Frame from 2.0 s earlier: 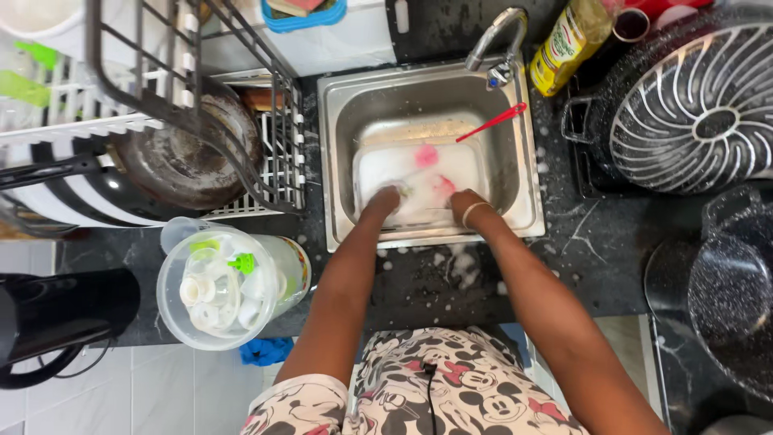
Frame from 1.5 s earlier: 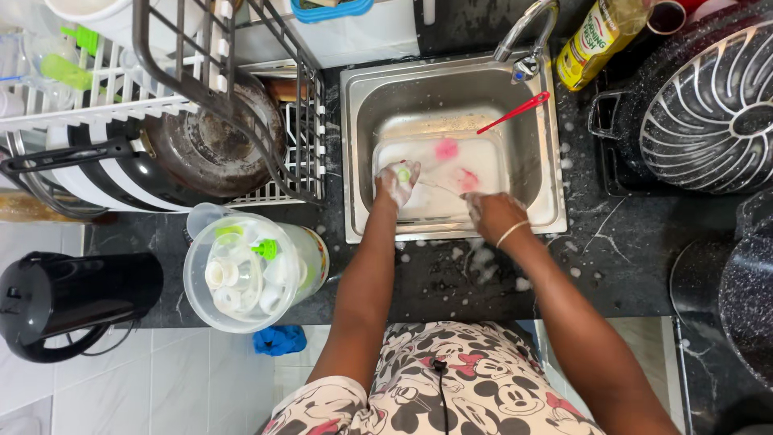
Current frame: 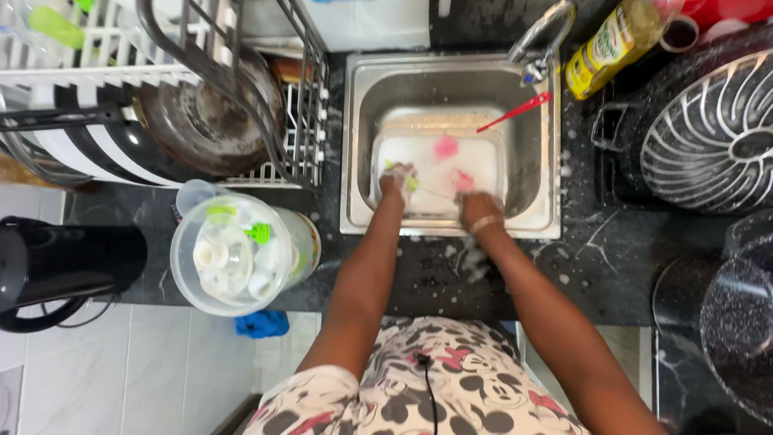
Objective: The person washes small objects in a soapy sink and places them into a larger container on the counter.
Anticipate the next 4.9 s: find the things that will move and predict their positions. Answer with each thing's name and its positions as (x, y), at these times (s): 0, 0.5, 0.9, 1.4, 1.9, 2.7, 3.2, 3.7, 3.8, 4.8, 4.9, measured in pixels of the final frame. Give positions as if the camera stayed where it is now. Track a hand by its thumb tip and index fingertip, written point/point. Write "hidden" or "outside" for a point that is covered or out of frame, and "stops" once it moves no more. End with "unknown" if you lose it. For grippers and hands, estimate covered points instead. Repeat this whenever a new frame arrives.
green plastic spout piece: (408, 180) (424, 187) (424, 176) (429, 181) (424, 187) (430, 168) (431, 164) hidden hidden (416, 156) (414, 163)
left hand: (399, 162)/(402, 160) (414, 170)/(428, 170) (414, 167)/(429, 167) (422, 170)/(436, 169) (405, 175)/(414, 172) (428, 167)/(435, 165) (425, 164)/(436, 164) (414, 173)/(415, 175) (414, 175)/(415, 174) (427, 163)/(427, 157) (429, 169)/(429, 165)
right hand: (465, 207)/(460, 204) (461, 198)/(464, 196) (444, 192)/(440, 188) (437, 199)/(434, 193) (464, 179)/(459, 184) (442, 185)/(437, 182) (446, 187)/(441, 181) (495, 174)/(485, 177) (485, 173)/(478, 176) (460, 185)/(465, 188) (459, 187)/(465, 189)

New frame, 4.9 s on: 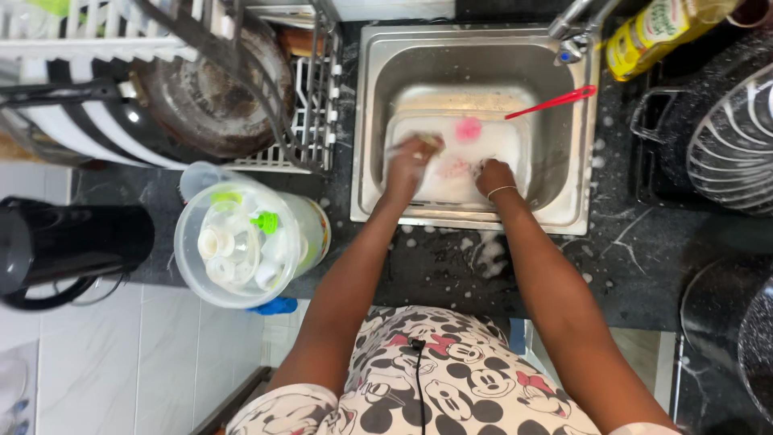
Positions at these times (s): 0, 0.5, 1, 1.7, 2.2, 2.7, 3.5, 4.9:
green plastic spout piece: (426, 144) (358, 176) (244, 230) (275, 236) stops
pink sponge with green scouring side: (457, 169) (457, 169) (457, 169) (457, 169) hidden hidden (465, 149) (485, 136)
left hand: (441, 151)/(442, 146) (427, 175)/(427, 168) (275, 217)/(262, 202) (348, 184)/(356, 168) (438, 162)/(441, 159) (433, 175)/(430, 175) (417, 171)/(415, 170) (415, 149)/(410, 146)
right hand: (475, 168)/(482, 171) (469, 182)/(473, 176) (469, 180)/(471, 172) (475, 178)/(479, 171) (484, 164)/(483, 161) (470, 189)/(469, 182) (462, 168)/(468, 169) (447, 157)/(458, 155)

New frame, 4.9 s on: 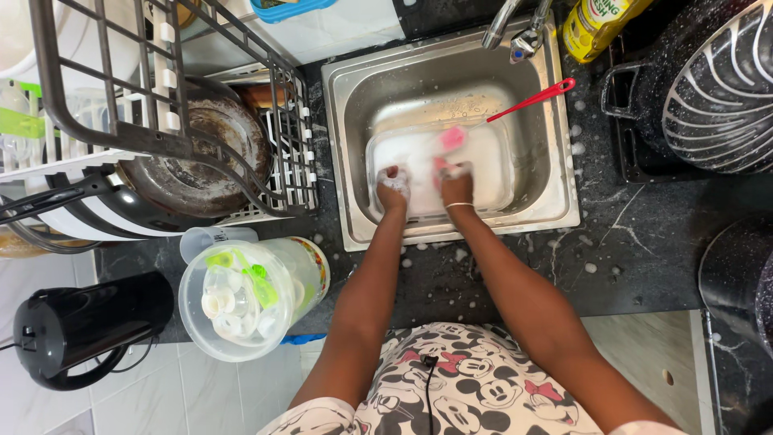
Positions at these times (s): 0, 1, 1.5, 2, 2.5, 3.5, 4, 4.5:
pink sponge with green scouring side: (441, 166) (431, 166) (441, 166) (443, 165) (429, 174) (440, 171) (422, 184) (430, 177)
clear bottle teat: (394, 179) (412, 182) (415, 184) (414, 178) (413, 171) (415, 166) (403, 180) (409, 175)
left hand: (404, 167)/(399, 165) (421, 185)/(422, 179) (419, 190)/(420, 177) (419, 177)/(418, 166) (417, 171)/(420, 167) (420, 169)/(423, 158) (398, 157)/(408, 161) (399, 163)/(413, 162)
right hand: (434, 172)/(444, 167) (421, 172)/(426, 167) (437, 164)/(443, 161) (435, 171)/(441, 166) (434, 177)/(423, 164) (431, 173)/(427, 170) (429, 186)/(421, 169) (449, 199)/(452, 201)

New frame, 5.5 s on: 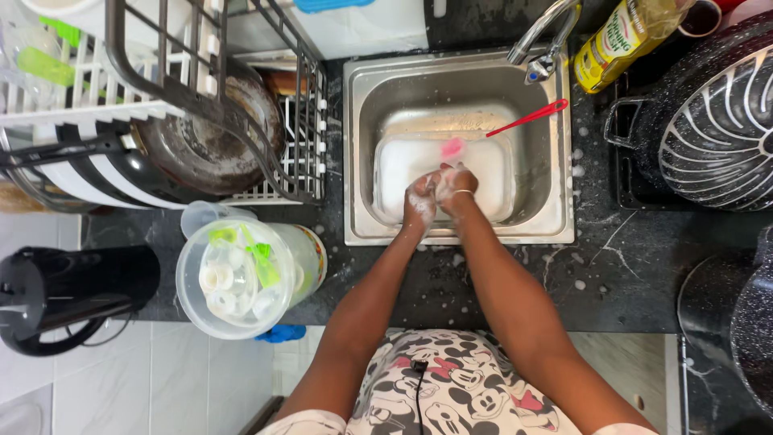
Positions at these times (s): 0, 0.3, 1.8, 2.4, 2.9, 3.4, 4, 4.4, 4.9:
pink sponge with green scouring side: (446, 176) (460, 173) (438, 195) (437, 183) (439, 185) (447, 185) (437, 189) (442, 183) (438, 174)
left hand: (434, 181)/(439, 174) (408, 175)/(427, 177) (423, 190)/(420, 180) (423, 193)/(425, 187) (424, 182)/(427, 170) (422, 187)/(429, 175) (423, 186)/(427, 173) (420, 183)/(423, 175) (427, 192)/(422, 176)
right hand: (447, 163)/(448, 162) (454, 174)/(460, 179) (439, 172)/(429, 178) (440, 163)/(436, 172) (443, 157)/(432, 168) (445, 158)/(440, 172) (441, 158)/(428, 168) (451, 150)/(435, 161) (449, 152)/(435, 173)

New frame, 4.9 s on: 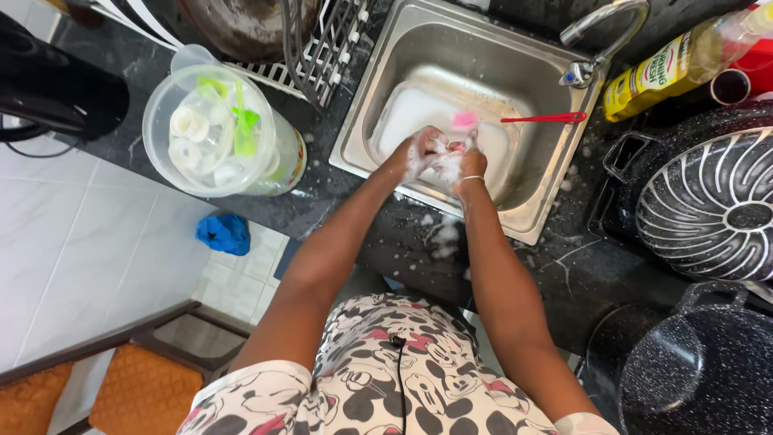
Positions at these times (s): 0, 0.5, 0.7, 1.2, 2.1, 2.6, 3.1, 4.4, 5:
pink sponge with green scouring side: (457, 149) (450, 146) (462, 148) (454, 163) (441, 154) (444, 137) (437, 148) (436, 142) (473, 168)
left hand: (441, 160)/(443, 143) (441, 158)/(440, 143) (450, 157)/(444, 142) (434, 151)/(446, 137) (434, 121)/(447, 131) (429, 116)/(445, 126) (434, 124)/(452, 136) (237, 113)/(216, 91) (419, 176)/(415, 177)
right hand: (476, 131)/(454, 147) (461, 136)/(457, 137) (476, 127)/(460, 141) (463, 138)/(456, 136) (444, 155)/(436, 138) (435, 151)/(438, 138) (437, 163)/(437, 148) (438, 146)/(442, 140) (468, 175)/(470, 168)

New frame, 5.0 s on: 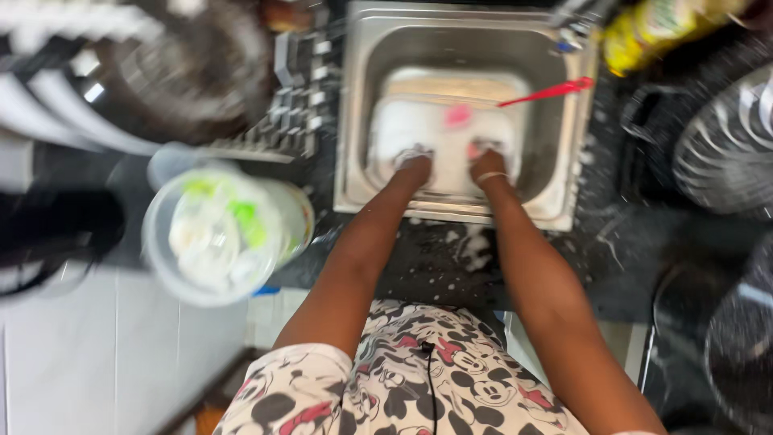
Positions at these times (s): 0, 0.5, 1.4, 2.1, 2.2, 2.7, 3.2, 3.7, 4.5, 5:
pink sponge with green scouring side: (476, 150) (459, 169) (435, 142) (451, 138) (456, 139) (450, 147) (482, 153) hidden hidden hidden
small clear bottle part: hidden hidden (419, 138) (432, 158) (434, 158) (426, 144) (410, 143) (412, 139) (415, 132) (423, 139)
left hand: (424, 173)/(420, 175) (417, 167)/(415, 169) (421, 124)/(429, 128) (442, 143)/(446, 146) (437, 147)/(445, 150) (435, 142)/(440, 141) (418, 132)/(424, 138) (413, 148)/(411, 149) (414, 123)/(425, 129) (430, 131)/(428, 140)
right hand: (473, 159)/(473, 151) (480, 179)/(481, 178) (427, 151)/(436, 129) (464, 124)/(449, 121) (468, 123)/(452, 120) (456, 131)/(445, 127) (456, 174)/(459, 171) (467, 172)/(467, 174) (475, 179)/(461, 169) (470, 176)/(460, 172)

